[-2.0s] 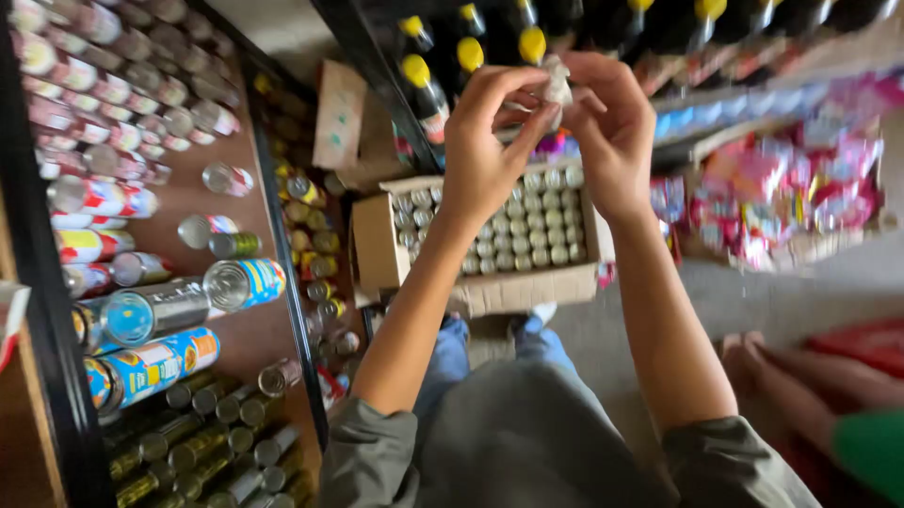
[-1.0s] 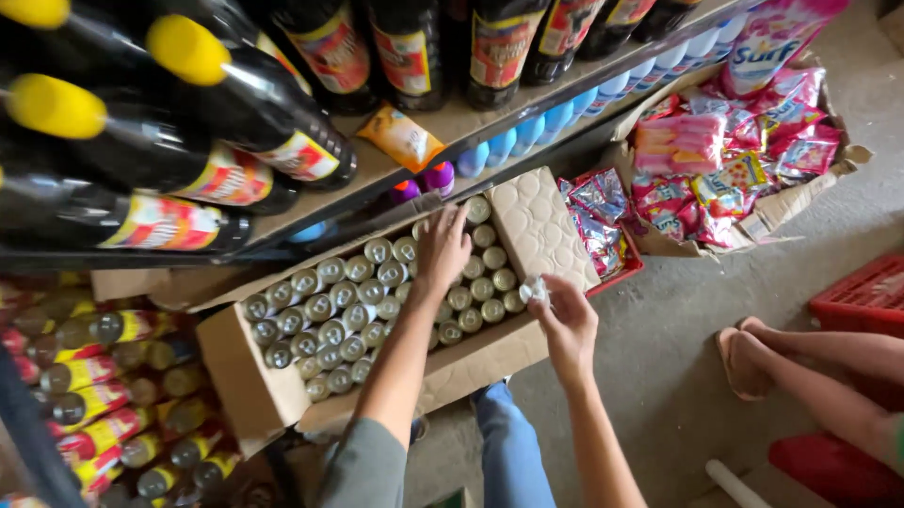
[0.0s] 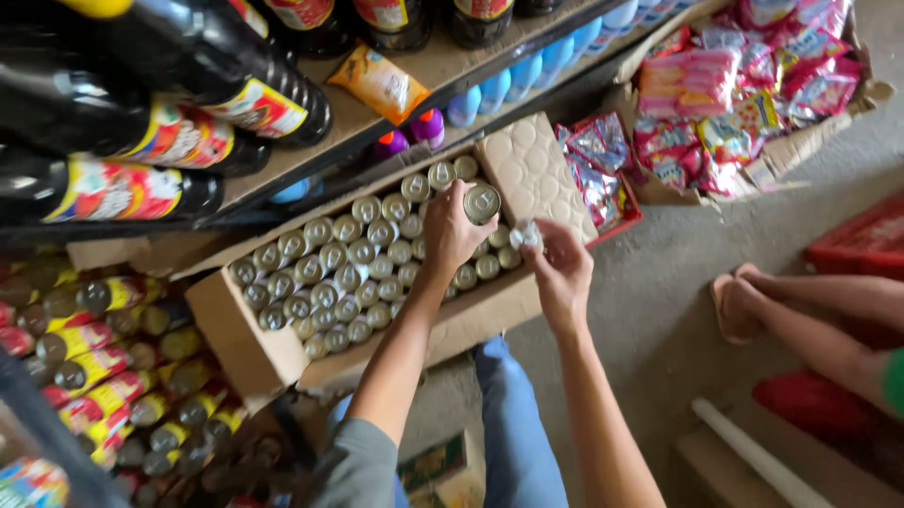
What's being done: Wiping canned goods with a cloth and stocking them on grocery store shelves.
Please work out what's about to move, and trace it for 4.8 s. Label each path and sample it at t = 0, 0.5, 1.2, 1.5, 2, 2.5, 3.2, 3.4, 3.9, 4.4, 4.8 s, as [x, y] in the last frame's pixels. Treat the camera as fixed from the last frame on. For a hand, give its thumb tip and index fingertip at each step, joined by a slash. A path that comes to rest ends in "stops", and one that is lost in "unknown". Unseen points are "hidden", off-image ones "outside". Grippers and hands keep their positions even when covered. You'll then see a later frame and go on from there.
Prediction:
small white cloth: [525, 237] [467, 295] hidden hidden hidden hidden hidden outside outside outside hidden
Century tuna can with white label: [480, 205] [476, 270] [38, 452] [95, 444] hidden [162, 310] [178, 478] outside outside outside outside
left hand: [495, 219]/[473, 190] [448, 231]/[468, 202] outside outside/[93, 313] unknown
right hand: [522, 244]/[536, 217] [511, 313]/[484, 263] unknown

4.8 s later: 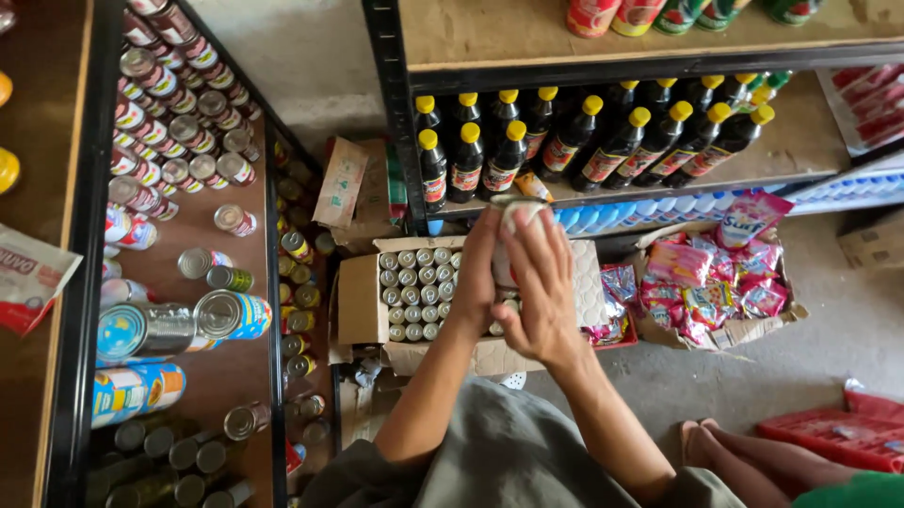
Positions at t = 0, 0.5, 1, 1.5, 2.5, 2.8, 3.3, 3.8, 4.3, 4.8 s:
small white cloth: [520, 216] [499, 197] [532, 187] [524, 177] [503, 232] [519, 180] [522, 182] [521, 186] [504, 231] [492, 239]
Century tuna can with white label: [511, 243] [491, 233] [517, 231] [508, 218] [502, 206] [504, 219] [509, 224] [506, 224] [495, 206] [488, 206]
left hand: [504, 209]/[537, 209] [481, 204]/[514, 192] [510, 189]/[536, 201] [498, 189]/[527, 184] [477, 190]/[506, 194] [489, 192]/[516, 186] [503, 190]/[523, 200] [489, 194]/[512, 195] [478, 194]/[491, 180] [465, 192]/[486, 182]
right hand: [495, 320]/[503, 233] [482, 300]/[482, 217] [504, 287]/[511, 205] [506, 272]/[509, 190] [488, 310]/[490, 248] [495, 273]/[502, 198] [507, 272]/[507, 198] [504, 269]/[505, 202] [498, 300]/[496, 240] [484, 317]/[481, 257]

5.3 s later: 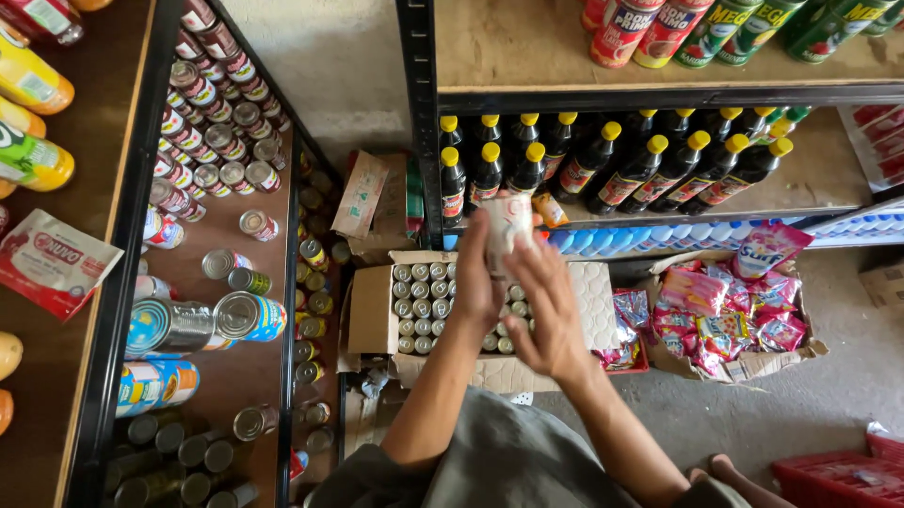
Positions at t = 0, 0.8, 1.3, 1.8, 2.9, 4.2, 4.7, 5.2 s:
small white cloth: [506, 254] [534, 218] [520, 244] [523, 230] [520, 202] [530, 191] [504, 206] [497, 194]
Century tuna can with white label: [507, 231] [530, 235] [528, 216] [520, 200] [526, 180] [503, 191] [477, 200] [467, 188]
left hand: [490, 204]/[503, 196] [521, 207]/[540, 208] [519, 195]/[537, 191] [501, 185]/[522, 182] [513, 157]/[534, 158] [521, 188]/[528, 174] [502, 195]/[494, 181] [494, 198]/[489, 181]
right hand: [503, 322]/[505, 259] [524, 295]/[530, 235] [506, 316]/[513, 257] [504, 309]/[509, 246] [502, 274]/[514, 215] [389, 433]/[357, 437] unknown

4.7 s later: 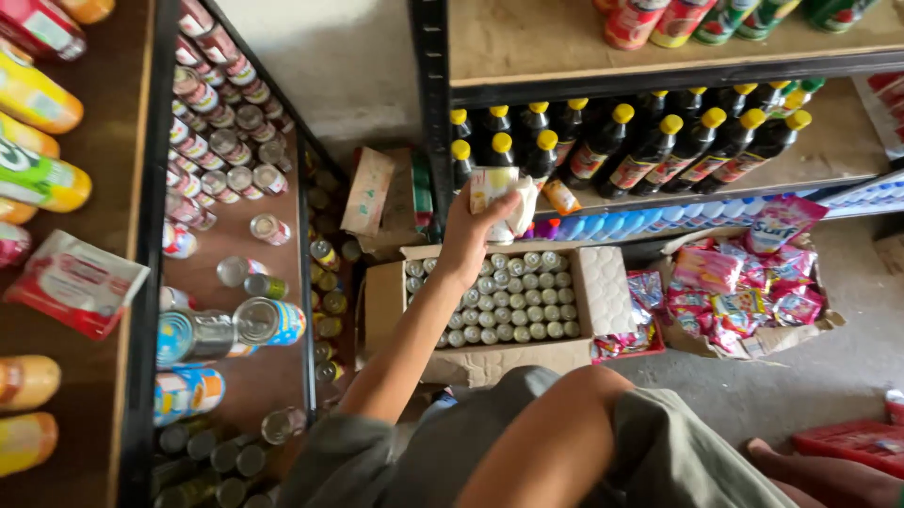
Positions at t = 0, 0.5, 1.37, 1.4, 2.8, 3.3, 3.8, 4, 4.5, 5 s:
small white cloth: [521, 206] [515, 195] [583, 214] [576, 213] hidden [564, 224] hidden hidden hidden hidden
Century tuna can with white label: [493, 202] [484, 191] [559, 200] [554, 201] [543, 193] [542, 190] [542, 205] [534, 234] [479, 242] [509, 219]
left hand: [519, 195]/[509, 180] [514, 199]/[506, 182] [550, 180]/[561, 163] [545, 184]/[555, 168] [555, 175]/[542, 165] [543, 173]/[538, 167] [538, 186]/[549, 174] [528, 206]/[527, 190] [474, 225]/[485, 213] [506, 200]/[516, 190]

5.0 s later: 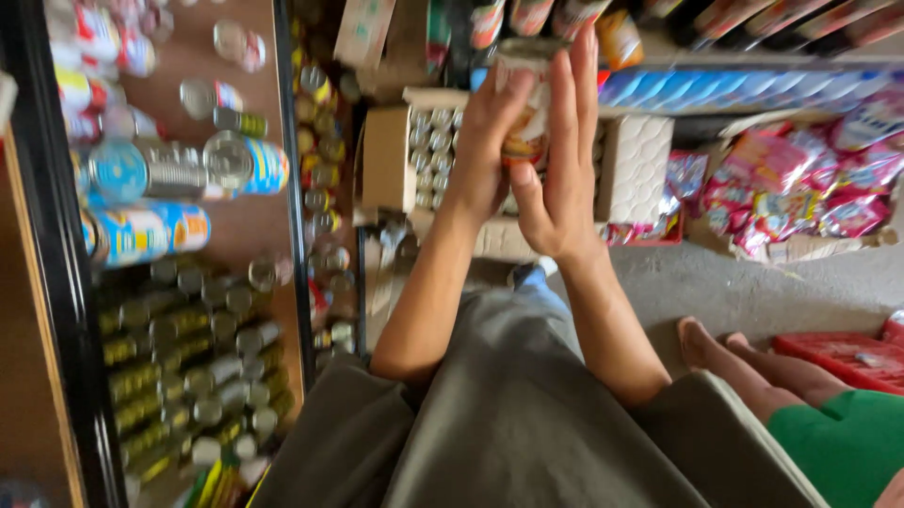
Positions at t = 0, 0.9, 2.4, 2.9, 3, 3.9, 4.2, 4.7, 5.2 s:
small white cloth: hidden hidden hidden hidden hidden [572, 99] [566, 106] [584, 117] [614, 110]
Century tuna can with white label: [525, 104] [636, 93] [652, 130] [571, 104] [558, 81] [556, 68] [553, 70] [569, 73] [589, 105]
left hand: [526, 74]/[546, 59] [647, 55]/[663, 63] [658, 102]/[659, 123] [581, 83]/[613, 55] [565, 61]/[592, 30] [575, 46]/[584, 37] [562, 45]/[582, 29] [570, 57]/[578, 17] [578, 71]/[607, 97]
right hand: [520, 169]/[560, 62] [615, 172]/[708, 42] [634, 196]/[726, 90] [555, 176]/[611, 55] [519, 202]/[564, 85] [549, 166]/[613, 34] [546, 153]/[600, 23] [557, 155]/[621, 33] [605, 152]/[664, 42]

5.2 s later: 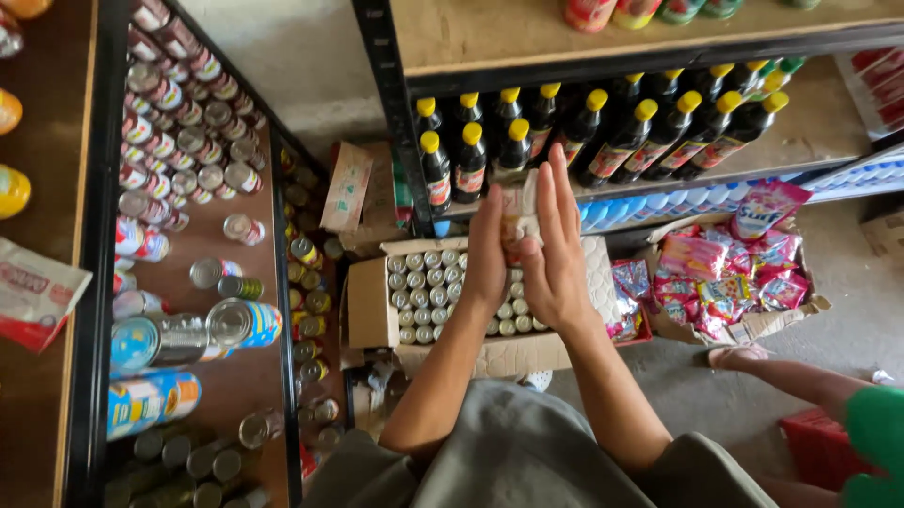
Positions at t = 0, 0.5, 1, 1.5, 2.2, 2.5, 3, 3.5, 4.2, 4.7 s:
small white cloth: [527, 212] [593, 204] [561, 231] [571, 231] [527, 243] [545, 228] [571, 240] [557, 248] [544, 243] [565, 260]
Century tuna can with white label: [514, 212] [506, 213] [524, 226] [528, 225] [505, 218] [514, 221] [536, 230] [520, 231] [509, 231] [535, 224]
left hand: [500, 192]/[526, 205] [553, 233]/[498, 177] [545, 223]/[532, 191] [551, 223]/[539, 187] [523, 218]/[512, 186] [532, 222]/[527, 186] [563, 230]/[557, 197] [544, 222]/[529, 195] [539, 224]/[520, 194] [566, 223]/[551, 189]
right hand: [528, 238]/[546, 168] [601, 217]/[598, 190] [574, 242]/[543, 212] [576, 243]/[543, 222] [534, 251]/[499, 239] [537, 238]/[518, 215] [559, 250]/[548, 230] [551, 246]/[527, 226] [527, 236]/[517, 230] [547, 255]/[530, 236]

